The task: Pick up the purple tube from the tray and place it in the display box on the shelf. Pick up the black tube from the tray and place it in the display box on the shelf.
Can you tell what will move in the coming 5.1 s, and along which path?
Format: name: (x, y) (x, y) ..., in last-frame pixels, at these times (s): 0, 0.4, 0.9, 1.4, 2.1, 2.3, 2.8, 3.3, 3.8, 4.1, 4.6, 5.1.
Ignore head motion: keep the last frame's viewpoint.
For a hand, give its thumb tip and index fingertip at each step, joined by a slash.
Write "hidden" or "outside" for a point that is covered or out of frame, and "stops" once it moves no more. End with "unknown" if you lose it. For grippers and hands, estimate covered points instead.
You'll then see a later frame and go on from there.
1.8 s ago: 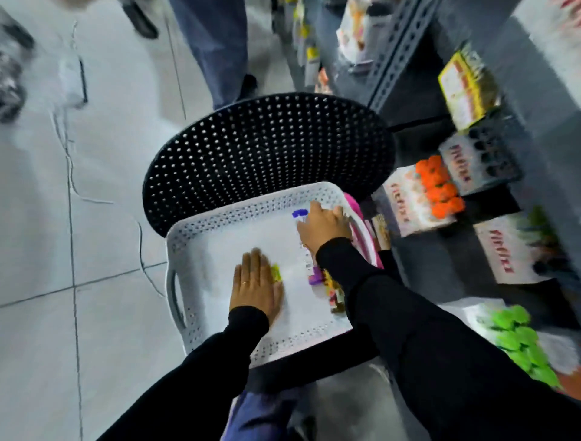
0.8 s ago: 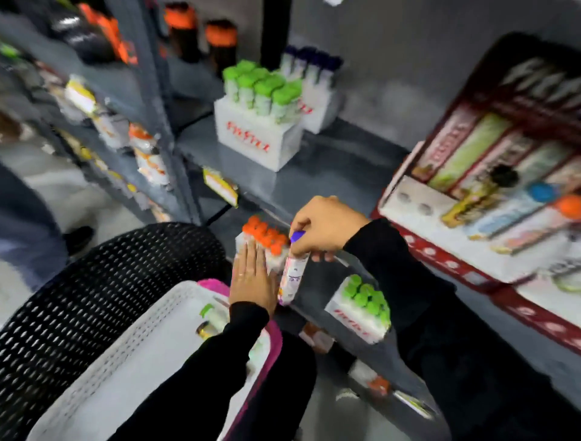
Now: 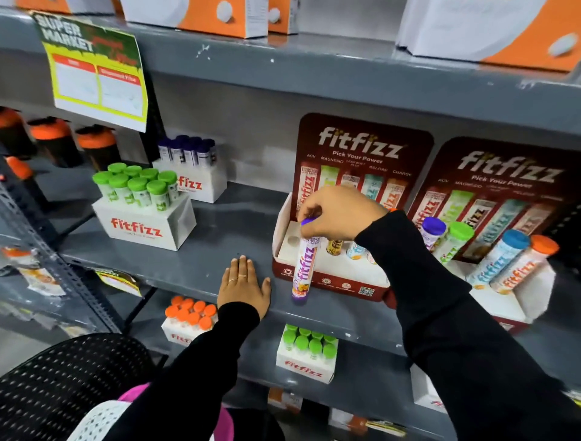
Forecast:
purple-capped white tube: (305, 260) (303, 213) (297, 211) (294, 227) (296, 218) stops
black and gold tube: outside outside outside outside outside outside outside (203, 376) (347, 302) (382, 310) (377, 293) (408, 284)
left hand: (267, 274)/(247, 255) (266, 273)/(247, 255) (266, 273)/(248, 255) (264, 283)/(245, 264) outside outside outside (177, 336)/(159, 319) (281, 288)/(259, 267) (284, 295)/(263, 275) stops
right hand: (303, 228)/(303, 230) (300, 183)/(310, 175) (298, 179)/(304, 176) (296, 203)/(298, 197) (153, 378)/(156, 379) outside outside (199, 351)/(210, 348) (347, 272)/(328, 261) (369, 271)/(357, 261) (377, 263)/(355, 252) (389, 253)/(381, 234)

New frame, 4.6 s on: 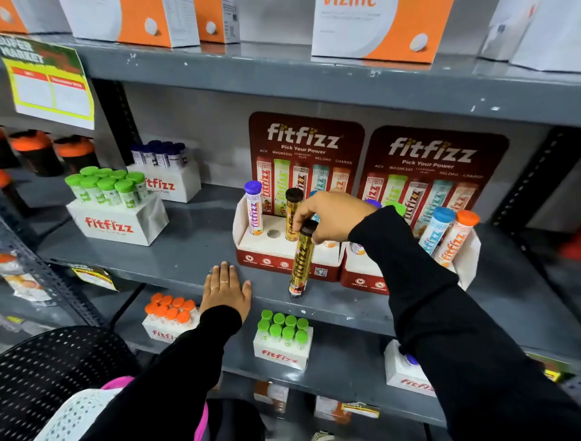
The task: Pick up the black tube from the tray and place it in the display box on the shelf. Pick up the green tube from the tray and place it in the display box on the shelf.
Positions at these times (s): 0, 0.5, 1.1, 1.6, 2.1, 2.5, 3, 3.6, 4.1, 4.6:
black and gold tube: (302, 259) (327, 251) (408, 234) stops
green-capped tube: (159, 427) (159, 427) (159, 427) (159, 427) (159, 427) (159, 427) (159, 427) (149, 437) (175, 380) (240, 265)
left hand: (247, 276)/(228, 263) (246, 279)/(230, 263) (246, 279)/(229, 263) (246, 278)/(229, 262) (246, 278)/(230, 262) (245, 280)/(228, 266) outside outside outside (221, 267)/(208, 252)
right hand: (311, 237)/(293, 230) (320, 229)/(316, 213) (421, 199)/(419, 195) (418, 200)/(422, 196) (415, 215)/(420, 210) (326, 219)/(309, 209) (153, 368)/(146, 372) (106, 429)/(107, 410) (144, 367)/(146, 361) (213, 246)/(222, 242)

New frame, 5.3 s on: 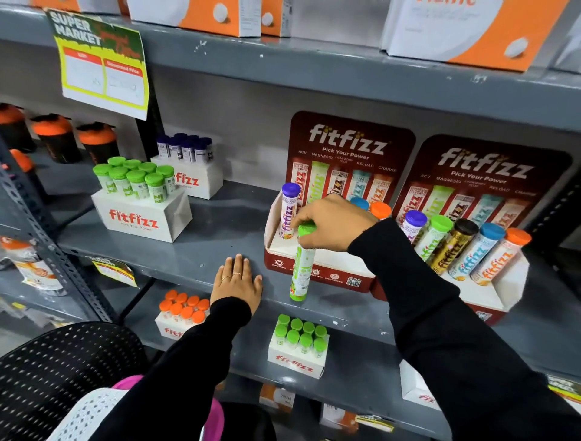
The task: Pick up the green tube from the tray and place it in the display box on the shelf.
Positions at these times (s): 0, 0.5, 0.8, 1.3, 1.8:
green-capped tube: (303, 263) (314, 233) (317, 215) (311, 214) (311, 214)
right hand: (299, 237)/(288, 227) (324, 213)/(308, 201) (321, 192)/(313, 181) (314, 195)/(312, 184) (317, 210)/(312, 199)

